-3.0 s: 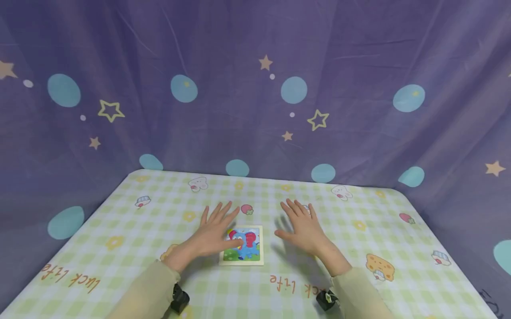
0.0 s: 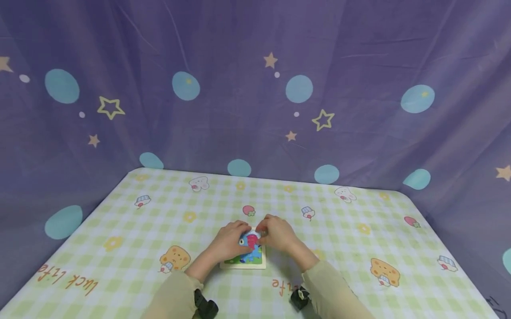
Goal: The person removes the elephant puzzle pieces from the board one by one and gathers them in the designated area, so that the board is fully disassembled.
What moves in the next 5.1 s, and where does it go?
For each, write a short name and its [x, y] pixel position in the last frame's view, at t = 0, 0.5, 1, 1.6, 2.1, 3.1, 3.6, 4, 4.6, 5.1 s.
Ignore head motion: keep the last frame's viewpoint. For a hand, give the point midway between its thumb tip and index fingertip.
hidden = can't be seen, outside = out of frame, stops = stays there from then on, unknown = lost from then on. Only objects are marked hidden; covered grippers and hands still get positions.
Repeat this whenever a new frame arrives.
white and red corner puzzle piece: [254, 236] [254, 236] [254, 236] [255, 234] [255, 233] [255, 232] [258, 231] [264, 230] [275, 224] [280, 221]
right hand: [251, 237] [251, 238] [251, 237] [250, 235] [250, 235] [251, 232] [253, 229] [259, 227] [270, 222] [275, 218]

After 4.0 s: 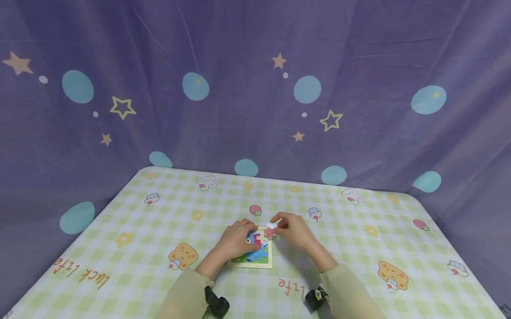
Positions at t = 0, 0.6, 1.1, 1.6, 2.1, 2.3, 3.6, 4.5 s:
white and red corner puzzle piece: [271, 229] [281, 224] [286, 221] [288, 220] [291, 220] stops
right hand: [266, 226] [277, 222] [282, 218] [283, 217] stops

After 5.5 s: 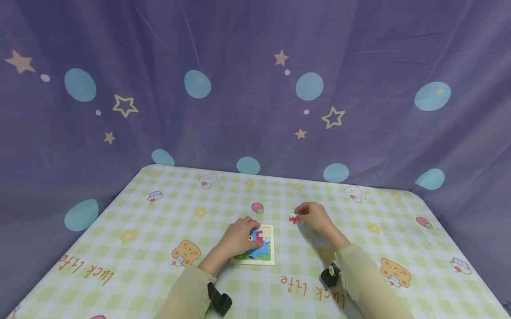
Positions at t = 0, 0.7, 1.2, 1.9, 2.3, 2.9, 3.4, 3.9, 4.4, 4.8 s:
right hand: [290, 215] [285, 219] [276, 224] [261, 239] [259, 240] stops

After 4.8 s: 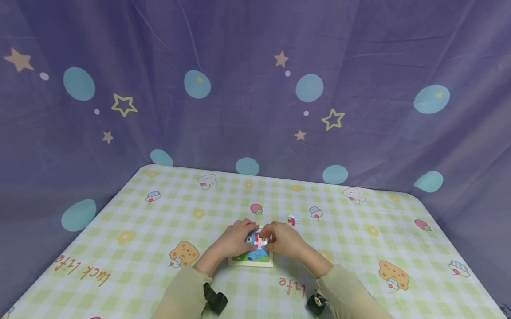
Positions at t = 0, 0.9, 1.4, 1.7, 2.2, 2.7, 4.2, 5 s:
red and blue edge puzzle piece: [261, 244] [261, 242] [261, 242] [261, 241] [263, 238] [273, 237] [291, 237] [291, 236]
right hand: [256, 243] [256, 242] [257, 241] [259, 240] [260, 236] [270, 234] [287, 235] [288, 234]

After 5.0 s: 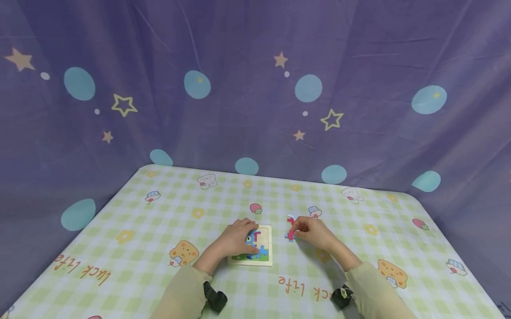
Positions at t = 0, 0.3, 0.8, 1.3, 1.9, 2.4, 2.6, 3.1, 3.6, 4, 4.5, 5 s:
right hand: [287, 233] [287, 232] [287, 231] [287, 232] [287, 231] [285, 232] [280, 235] [262, 245] [260, 251] stops

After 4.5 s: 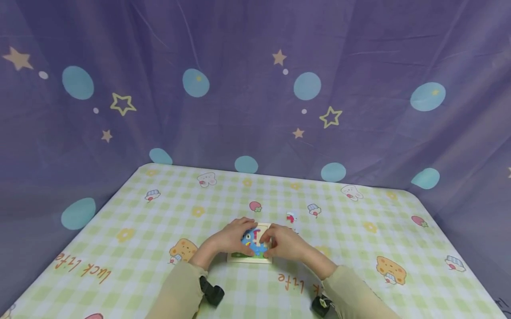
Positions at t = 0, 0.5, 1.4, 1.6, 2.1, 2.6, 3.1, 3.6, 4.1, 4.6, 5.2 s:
blue and green corner puzzle piece: [261, 252] [261, 252] [261, 250] [261, 250] [265, 249] [272, 249] [281, 249] [291, 253] stops
right hand: [257, 250] [257, 250] [257, 247] [257, 245] [261, 242] [268, 241] [278, 243] [287, 247] stops

